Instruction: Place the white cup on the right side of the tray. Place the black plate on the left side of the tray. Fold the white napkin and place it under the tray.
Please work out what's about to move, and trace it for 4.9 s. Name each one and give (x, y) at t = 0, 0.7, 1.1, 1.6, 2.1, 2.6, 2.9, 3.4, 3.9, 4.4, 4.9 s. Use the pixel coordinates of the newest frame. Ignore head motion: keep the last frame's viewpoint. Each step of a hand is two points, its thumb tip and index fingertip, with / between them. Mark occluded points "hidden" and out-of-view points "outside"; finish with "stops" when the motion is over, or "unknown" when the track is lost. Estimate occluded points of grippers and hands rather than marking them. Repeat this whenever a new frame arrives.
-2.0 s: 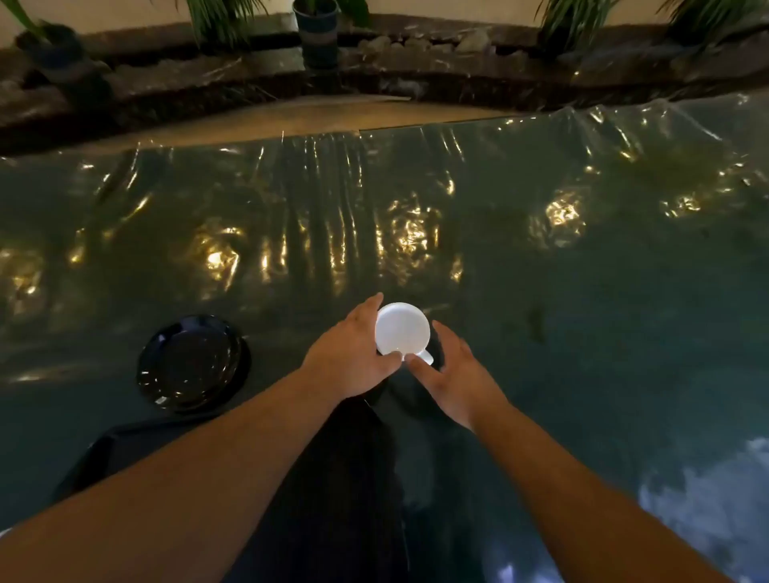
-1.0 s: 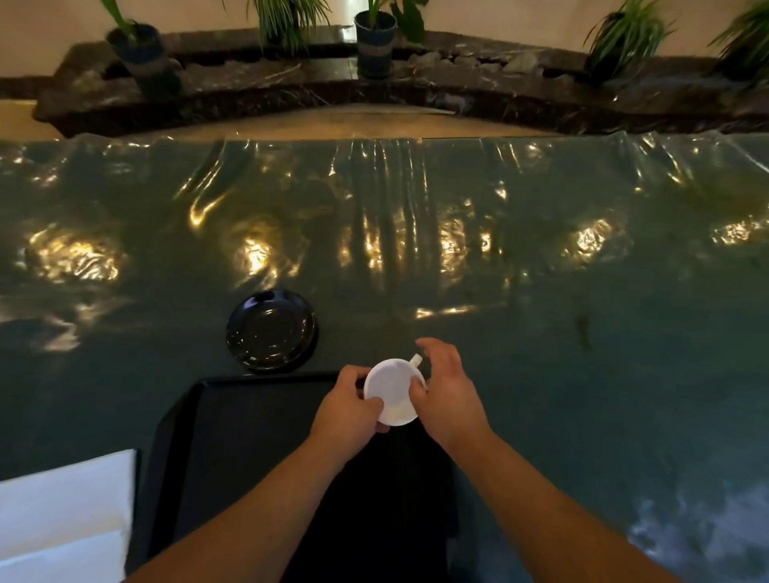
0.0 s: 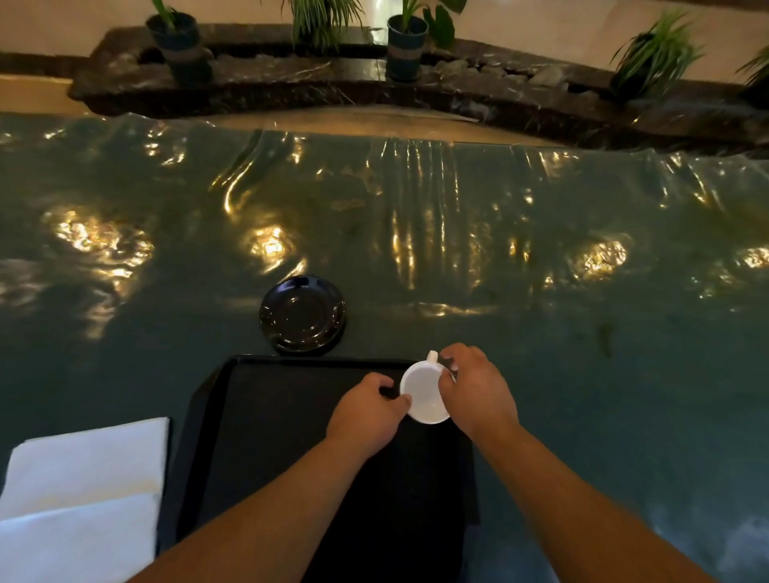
small glossy black plate: (303, 314) (303, 314) (304, 313) (301, 340) (291, 400) (275, 405) (269, 404) (263, 409) stops
white napkin: (79, 505) (79, 505) (79, 505) (79, 505) (79, 505) (79, 505) (79, 505) (79, 505) (111, 502) (120, 498) (110, 508)
left hand: (407, 392)/(391, 380) (273, 314)/(252, 295) (283, 319)/(276, 305) (271, 349)/(260, 328) (258, 412)/(242, 385) (240, 422)/(224, 392) (232, 419)/(224, 389) (143, 428)/(137, 411) outside (9, 519)/outside (4, 523)/outside
right hand: (448, 369)/(444, 356) (319, 320)/(337, 281) (311, 315)/(337, 277) (312, 351)/(338, 304) (298, 414)/(326, 359) (284, 418)/(311, 365) (283, 422)/(308, 369) (232, 423)/(229, 402) (88, 500)/(127, 447) (92, 491)/(140, 466) (83, 502)/(99, 518)

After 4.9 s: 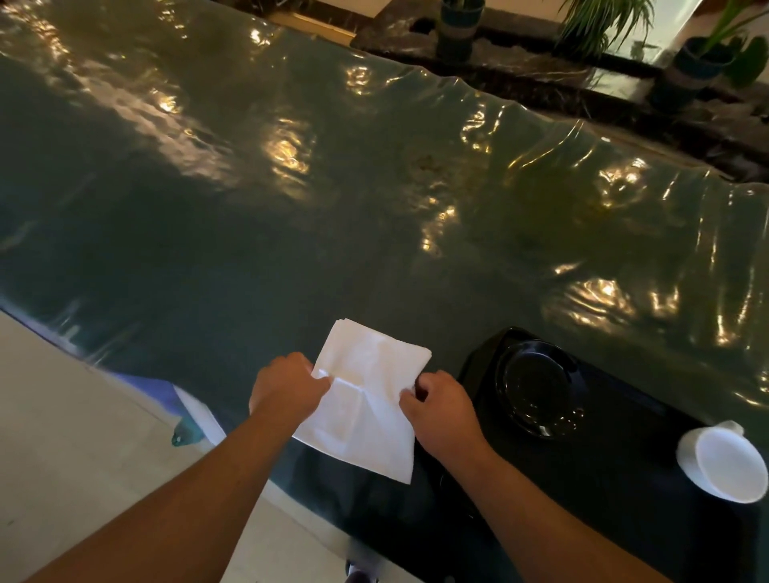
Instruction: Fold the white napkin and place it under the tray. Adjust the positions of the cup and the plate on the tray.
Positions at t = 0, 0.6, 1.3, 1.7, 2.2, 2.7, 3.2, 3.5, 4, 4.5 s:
white napkin: (363, 397) (391, 384) (542, 360) (640, 384) (641, 431) (581, 509) (577, 522) (575, 512) (565, 509) (577, 517)
left hand: (329, 371)/(308, 375) (356, 346)/(334, 387) (500, 336)/(498, 346) (590, 343)/(589, 339) (586, 400)/(568, 396) (543, 474)/(534, 470) (541, 491)/(541, 478) (536, 465)/(518, 461) (529, 514)/(541, 488) (727, 442)/(702, 411)
right hand: (405, 390)/(416, 409) (426, 348)/(408, 347) (638, 343)/(608, 343) (754, 407)/(748, 409) (740, 482)/outside (671, 578)/(676, 552) (656, 569)/(667, 564) (661, 553)/(685, 563) (630, 569)/(617, 524) (758, 486)/(766, 485)

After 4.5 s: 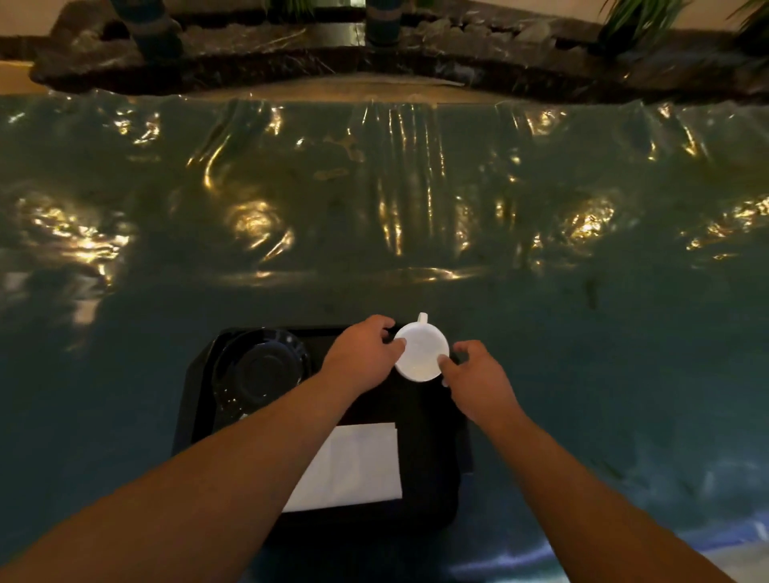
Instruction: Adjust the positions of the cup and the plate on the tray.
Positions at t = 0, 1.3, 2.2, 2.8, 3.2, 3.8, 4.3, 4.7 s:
left hand: (403, 338)/(391, 319) (400, 331)/(402, 318) (394, 339)/(391, 338) (408, 359)/(391, 356) (400, 340)/(388, 336) (377, 351)/(358, 345) (259, 412)/(248, 371) (276, 405)/(264, 366)
right hand: (441, 357)/(453, 350) (431, 365)/(436, 382) (444, 350)/(446, 353) (439, 329)/(442, 337) (443, 348)/(446, 346) (412, 339)/(425, 320) (262, 413)/(263, 370) (276, 408)/(282, 375)

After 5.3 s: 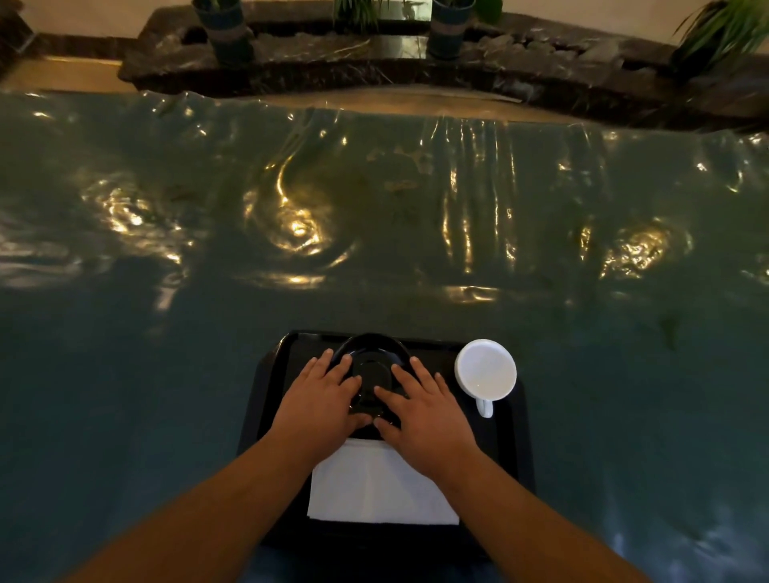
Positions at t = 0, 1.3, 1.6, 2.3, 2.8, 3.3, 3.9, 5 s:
white cup with handle: (485, 370) (470, 364) (455, 359) (440, 359) stops
white napkin: (382, 483) (382, 483) (382, 483) (382, 483) (382, 483) (384, 477) (382, 457) (382, 452)
left hand: (372, 412)/(360, 370) (378, 410)/(367, 370) (379, 410)/(369, 370) (379, 402)/(360, 360) (352, 434)/(338, 440) (344, 509)/(346, 487) (335, 493)/(340, 465) (385, 420)/(343, 340)
right hand: (375, 414)/(378, 382) (442, 383)/(473, 328) (425, 380)/(456, 324) (411, 377)/(444, 322) (454, 440)/(460, 429) (426, 525)/(412, 488) (422, 494)/(409, 460) (416, 373)/(438, 322)

